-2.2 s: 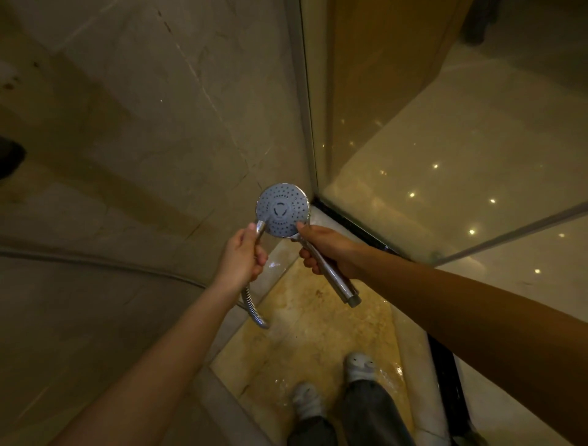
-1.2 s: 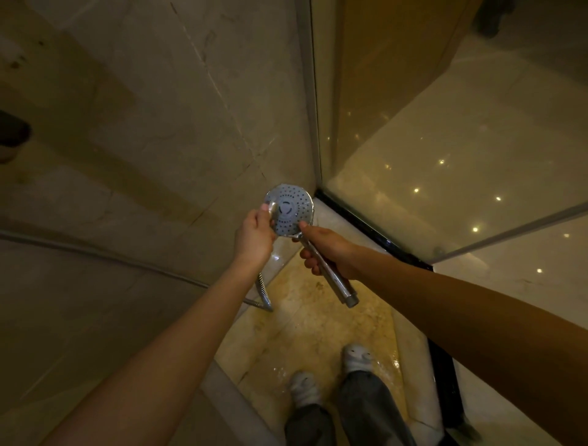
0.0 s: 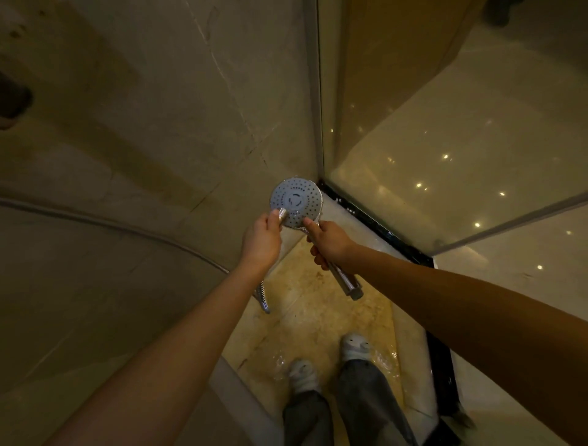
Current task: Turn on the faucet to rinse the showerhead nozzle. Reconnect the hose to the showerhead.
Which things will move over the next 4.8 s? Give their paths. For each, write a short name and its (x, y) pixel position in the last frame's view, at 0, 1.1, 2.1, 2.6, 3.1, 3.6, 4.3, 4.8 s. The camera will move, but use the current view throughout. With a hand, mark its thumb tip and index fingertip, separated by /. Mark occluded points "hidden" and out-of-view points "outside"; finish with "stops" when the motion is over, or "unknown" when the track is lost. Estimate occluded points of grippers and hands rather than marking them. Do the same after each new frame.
chrome handheld showerhead: (306, 224) (310, 222) (307, 220) (307, 215) (301, 220) (270, 157) (282, 113) (297, 86)
flexible metal shower hose: (175, 244) (179, 249) (181, 250) (174, 259) (149, 244) (78, 285) (72, 285) (102, 262)
chrome faucet lever: (13, 99) (13, 99) (13, 99) (13, 99) (13, 99) (13, 99) outside outside
left hand: (275, 207)/(284, 225) (272, 196)/(279, 216) (288, 209)/(287, 229) (297, 201)/(297, 220) (248, 199)/(253, 219) (93, 72)/(92, 117) (112, 66)/(95, 105) (195, 156)/(199, 178)
right hand: (303, 216)/(306, 238) (309, 212)/(313, 241) (309, 206)/(308, 236) (312, 197)/(301, 219) (308, 203)/(299, 227) (275, 142)/(265, 171) (279, 113)/(271, 132) (286, 83)/(266, 83)

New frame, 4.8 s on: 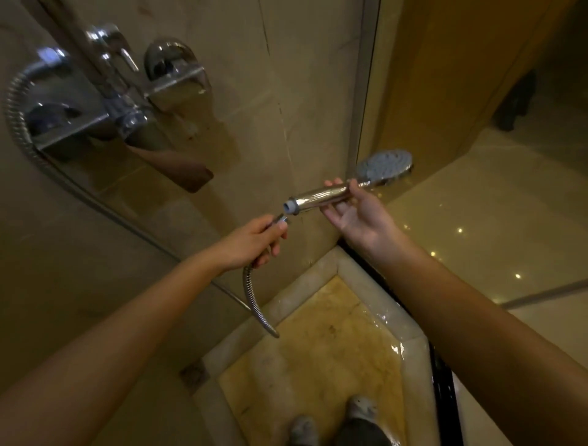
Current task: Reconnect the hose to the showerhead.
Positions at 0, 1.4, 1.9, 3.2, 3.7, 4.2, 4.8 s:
chrome handheld showerhead: (354, 185) (466, 132) (480, 128) (426, 123) (417, 123) (410, 122) (438, 108)
flexible metal shower hose: (216, 283) (212, 335) (219, 334) (180, 331) (168, 337) (166, 350) (169, 350)
left hand: (285, 222)/(285, 236) (403, 283)/(405, 294) (425, 284)/(428, 293) (373, 281)/(371, 296) (376, 288)/(375, 303) (353, 278)/(352, 302) (364, 287)/(355, 285)
right hand: (346, 182)/(334, 181) (452, 161)/(436, 134) (437, 160)/(452, 150) (390, 209)/(391, 159) (343, 214)/(365, 185) (370, 218)/(355, 182) (347, 200)/(379, 149)

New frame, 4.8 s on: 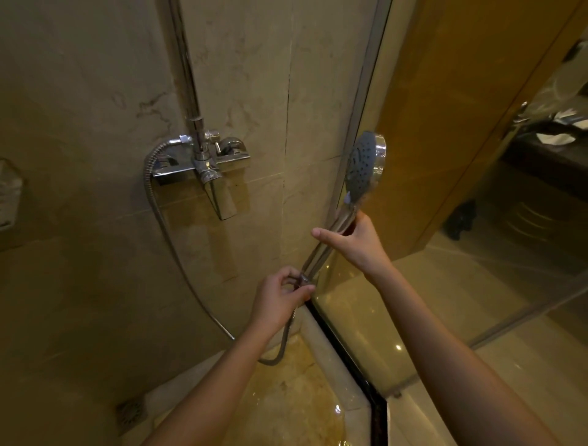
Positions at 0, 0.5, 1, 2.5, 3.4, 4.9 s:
chrome handheld showerhead: (350, 204) (342, 203) (352, 195) (344, 197) (339, 195) (352, 197)
left hand: (312, 287)/(307, 283) (311, 288)/(303, 285) (310, 275)/(302, 272) (320, 283)/(319, 275) (310, 281)/(318, 270) (316, 282)/(316, 268)
right hand: (309, 231)/(328, 216) (324, 246)/(321, 221) (321, 240)/(318, 215) (310, 232)/(322, 221) (317, 234)/(324, 207) (334, 251)/(323, 222)

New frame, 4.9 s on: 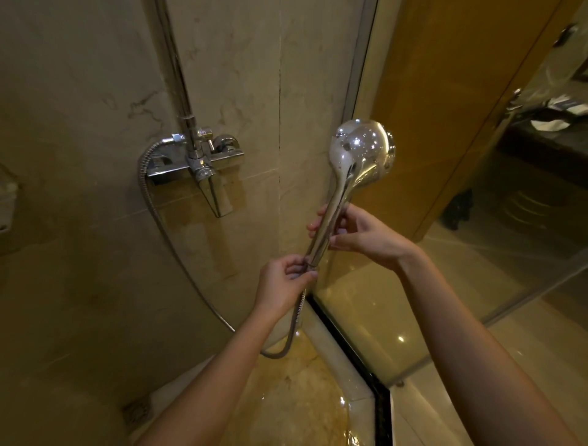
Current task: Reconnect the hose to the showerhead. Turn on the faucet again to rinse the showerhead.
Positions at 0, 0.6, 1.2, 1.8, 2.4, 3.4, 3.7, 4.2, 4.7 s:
chrome handheld showerhead: (345, 189) (340, 182) (335, 181) (337, 185) (354, 191) (336, 175) (338, 174) (343, 186) (323, 232)
flexible metal shower hose: (202, 297) (198, 302) (197, 307) (199, 307) (206, 304) (202, 309) (207, 299) (202, 301) (241, 295)
left hand: (314, 275)/(313, 261) (319, 269)/(314, 256) (322, 273)/(317, 264) (322, 275)/(319, 269) (324, 273)/(324, 270) (321, 267)/(323, 256) (314, 263)/(318, 250) (279, 259)/(280, 260) (217, 192)/(221, 199)
right hand: (330, 243)/(318, 215) (299, 224)/(322, 212) (293, 232)/(309, 213) (306, 243)/(320, 226) (320, 250)/(325, 230) (308, 249)/(317, 225) (303, 236)/(321, 228) (325, 250)/(331, 248) (332, 265)/(337, 273)

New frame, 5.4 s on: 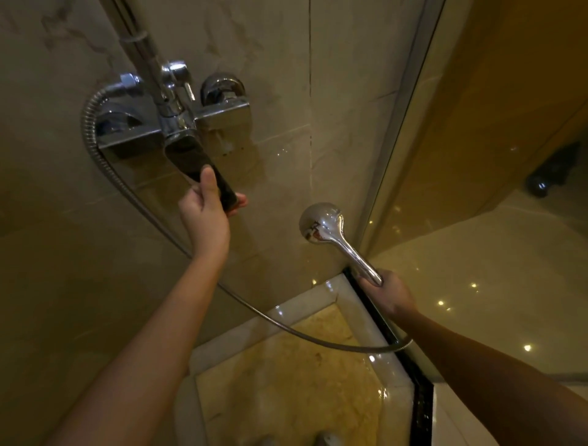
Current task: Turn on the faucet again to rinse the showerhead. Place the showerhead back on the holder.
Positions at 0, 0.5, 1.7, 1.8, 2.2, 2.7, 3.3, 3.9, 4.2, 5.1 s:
chrome handheld showerhead: (340, 240) (356, 244) (352, 248) (353, 247) (353, 247) (352, 247) (351, 249) (346, 249) (343, 250) (355, 226)
flexible metal shower hose: (241, 300) (242, 294) (243, 297) (244, 293) (245, 287) (243, 295) (245, 291) (246, 294) (243, 288) (226, 297)
left hand: (203, 170)/(224, 188) (202, 170)/(222, 185) (203, 172)/(222, 186) (204, 172)/(223, 186) (203, 172)/(225, 187) (203, 172)/(223, 188) (202, 173)/(226, 187) (201, 175)/(226, 190) (205, 176)/(227, 187) (310, 279)/(312, 277)
right hand: (357, 276)/(362, 284) (375, 276)/(382, 285) (381, 285)/(383, 283) (382, 284)/(382, 281) (383, 284)/(384, 283) (379, 287)/(379, 285) (378, 288)/(378, 287) (374, 287)/(374, 283) (372, 287)/(372, 286) (365, 292)/(369, 296)

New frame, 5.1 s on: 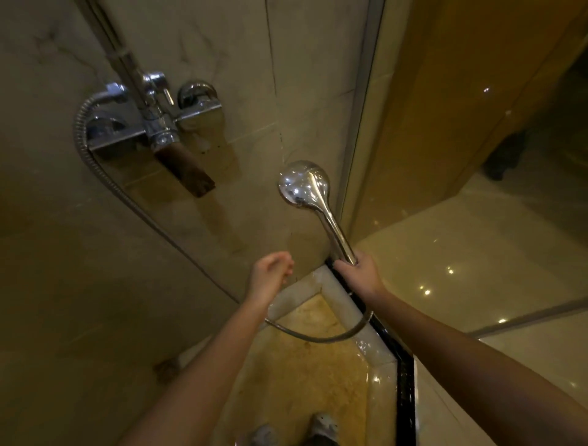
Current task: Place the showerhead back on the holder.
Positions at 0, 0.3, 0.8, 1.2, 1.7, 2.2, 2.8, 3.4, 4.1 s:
chrome handheld showerhead: (323, 209) (313, 165) (284, 62) outside hidden hidden hidden hidden hidden
flexible metal shower hose: (213, 280) (186, 287) (228, 325) (275, 241) (208, 6) outside outside outside outside
left hand: (287, 258)/(289, 257) (339, 207)/(346, 200) (319, 120)/(308, 127) (274, 46)/(269, 40) unknown
right hand: (336, 265)/(340, 268) (321, 241)/(325, 243) (282, 180)/(292, 176) (247, 125)/(246, 105) outside unknown

